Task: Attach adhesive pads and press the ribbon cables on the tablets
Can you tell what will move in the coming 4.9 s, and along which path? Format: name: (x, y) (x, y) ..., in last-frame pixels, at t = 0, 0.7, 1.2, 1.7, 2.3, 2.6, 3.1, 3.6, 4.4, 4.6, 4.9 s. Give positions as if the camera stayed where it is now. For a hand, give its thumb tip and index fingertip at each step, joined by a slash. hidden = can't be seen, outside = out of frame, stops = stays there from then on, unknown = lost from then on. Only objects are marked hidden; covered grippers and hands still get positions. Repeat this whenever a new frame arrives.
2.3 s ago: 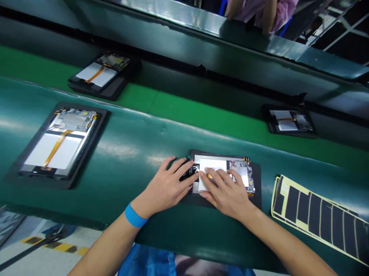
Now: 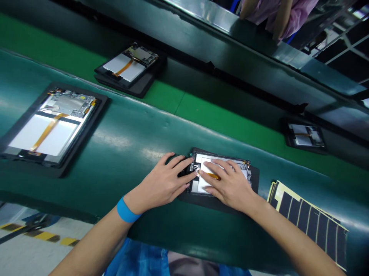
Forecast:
open tablet on black foam tray: (221, 176) (221, 177) (223, 178) (220, 179) (219, 183) (216, 184) (209, 182) (208, 181) (211, 187) stops
small black adhesive pad: hidden hidden hidden hidden hidden hidden hidden hidden (173, 174) (166, 175) (168, 174)
left hand: (188, 182)/(198, 173) (187, 183)/(199, 173) (188, 181)/(199, 173) (188, 192)/(199, 163) (195, 209)/(204, 197) (196, 212)/(209, 188) (192, 205)/(204, 165) (191, 204)/(206, 173) (160, 210)/(194, 161) (150, 216)/(194, 162) (150, 215)/(192, 163)
right hand: (204, 187)/(200, 172) (206, 186)/(200, 173) (206, 186)/(200, 172) (213, 177)/(209, 165) (191, 181)/(188, 179) (195, 180)/(190, 183) (198, 180)/(193, 185) (193, 180)/(190, 176) (195, 173)/(193, 169) (178, 178)/(175, 169) (175, 176)/(176, 180)

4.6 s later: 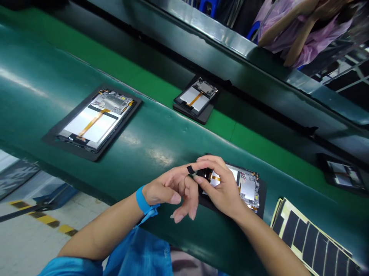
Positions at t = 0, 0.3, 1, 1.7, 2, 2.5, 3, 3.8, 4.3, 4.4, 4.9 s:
open tablet on black foam tray: (232, 186) (232, 186) (229, 185) (227, 184) (227, 185) (226, 185) (225, 186) (225, 184) stops
small black adhesive pad: (191, 170) (192, 171) (204, 168) (202, 174) (202, 174) (200, 173) (206, 170) (209, 171) stops
left hand: (182, 200)/(213, 164) (181, 200)/(212, 164) (198, 168)/(203, 160) (200, 173)/(205, 175) (201, 174)/(200, 177) (200, 172)/(197, 176) (197, 167)/(200, 170) (203, 177)/(208, 176) (195, 178)/(205, 176) (194, 179)/(205, 177) (199, 187)/(209, 180)
right hand: (198, 176)/(196, 167) (196, 174)/(196, 177) (207, 182)/(205, 176) (205, 190)/(201, 179) (203, 190)/(198, 180) (199, 182)/(198, 180) (206, 176)/(207, 169) (216, 171)/(220, 158) (212, 177)/(214, 167) stops

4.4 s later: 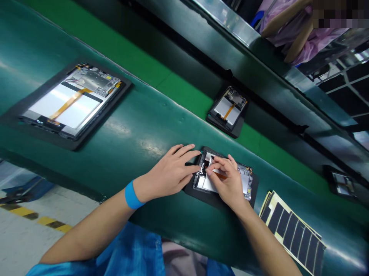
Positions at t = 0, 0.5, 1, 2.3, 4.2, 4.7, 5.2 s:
open tablet on black foam tray: (223, 179) (226, 176) (233, 175) (228, 186) (232, 70) stops
open tablet on black foam tray: (229, 108) (229, 108) (229, 108) (229, 108) (253, 145) (237, 201) (241, 199)
left hand: (189, 172)/(200, 171) (194, 181)/(205, 173) (195, 181)/(205, 172) (158, 192)/(180, 183) (233, 133)/(224, 119) (218, 150)/(225, 134) (202, 161)/(211, 153)
right hand: (208, 170)/(210, 161) (209, 168)/(211, 162) (217, 165)/(220, 155) (224, 181)/(245, 162) unknown

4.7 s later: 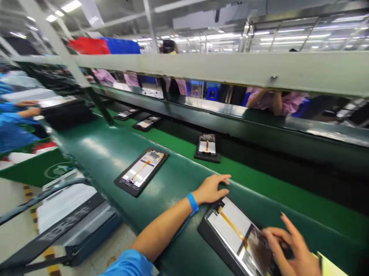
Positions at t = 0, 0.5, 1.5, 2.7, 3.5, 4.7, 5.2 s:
left hand: (227, 193)/(231, 178) (215, 205)/(223, 197) (218, 207)/(218, 209) (214, 218)/(222, 213) (214, 219)/(221, 212) (212, 221)/(221, 213) (211, 221)/(221, 213)
right hand: (267, 238)/(273, 216) (225, 227)/(225, 205) (224, 230)/(226, 207) (223, 234)/(225, 208) (224, 233)/(224, 208) (228, 234)/(223, 211) (229, 238)/(228, 210)

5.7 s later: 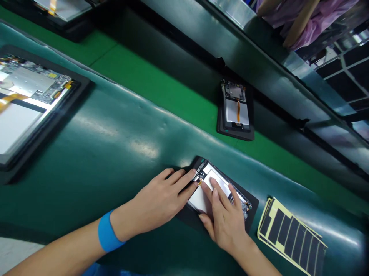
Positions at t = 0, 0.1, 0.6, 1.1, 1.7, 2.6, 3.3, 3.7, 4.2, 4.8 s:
open tablet on black foam tray: (220, 195) (220, 196) (220, 198) (220, 199) (217, 204) (218, 214) (219, 213) (217, 210) (214, 205) (216, 204)
left hand: (186, 194)/(197, 184) (186, 194)/(197, 183) (187, 194)/(197, 184) (186, 192)/(198, 184) (186, 190)/(197, 186) (186, 196)/(187, 203) (188, 195)/(191, 202) (189, 195)/(197, 192) (182, 186)/(193, 182) (185, 192)/(198, 187)
right hand: (204, 211)/(210, 191) (204, 211)/(210, 191) (203, 210)/(207, 190) (204, 209)/(205, 189) (217, 211)/(215, 187) (197, 212)/(187, 200) (198, 198)/(195, 196) (205, 194)/(202, 196) (203, 187)/(201, 189) (205, 180)/(203, 182)

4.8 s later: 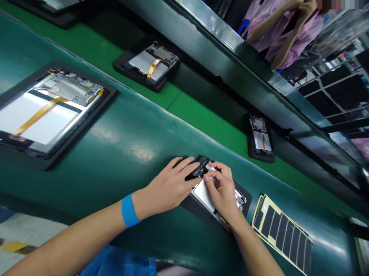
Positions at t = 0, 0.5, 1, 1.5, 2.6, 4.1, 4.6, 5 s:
open tablet on black foam tray: (217, 194) (219, 194) (225, 193) (230, 180) (246, 121) stops
open tablet on black foam tray: (151, 64) (151, 64) (151, 64) (151, 64) (151, 64) (185, 128) (196, 154) (203, 166)
left hand: (191, 184)/(202, 180) (194, 187)/(202, 178) (194, 190)/(204, 175) (189, 173)/(202, 158) (185, 166)/(192, 155) (153, 135)/(153, 126) (190, 165)/(183, 138) (173, 152)/(175, 134)
right hand: (207, 176)/(205, 177) (210, 175)/(213, 165) (209, 217)/(216, 195) (209, 205)/(212, 182) (199, 115)/(191, 114) unknown

